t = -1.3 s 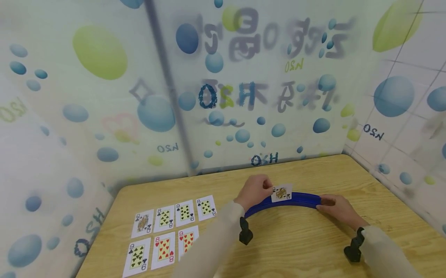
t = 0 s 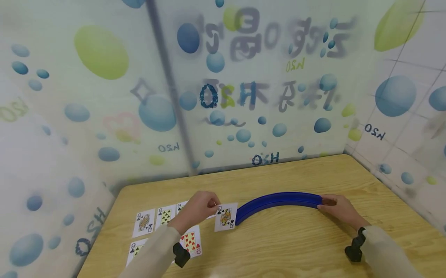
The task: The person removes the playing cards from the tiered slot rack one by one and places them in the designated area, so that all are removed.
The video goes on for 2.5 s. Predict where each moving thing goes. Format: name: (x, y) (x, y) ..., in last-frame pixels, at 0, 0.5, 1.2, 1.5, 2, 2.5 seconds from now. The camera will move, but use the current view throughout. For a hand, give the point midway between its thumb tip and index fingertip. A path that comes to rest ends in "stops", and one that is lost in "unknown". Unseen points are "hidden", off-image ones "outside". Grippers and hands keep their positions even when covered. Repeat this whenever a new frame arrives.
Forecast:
queen of spades playing card: (226, 217) (219, 226) (212, 234) stops
left hand: (216, 207) (207, 216) (199, 222) (202, 223) stops

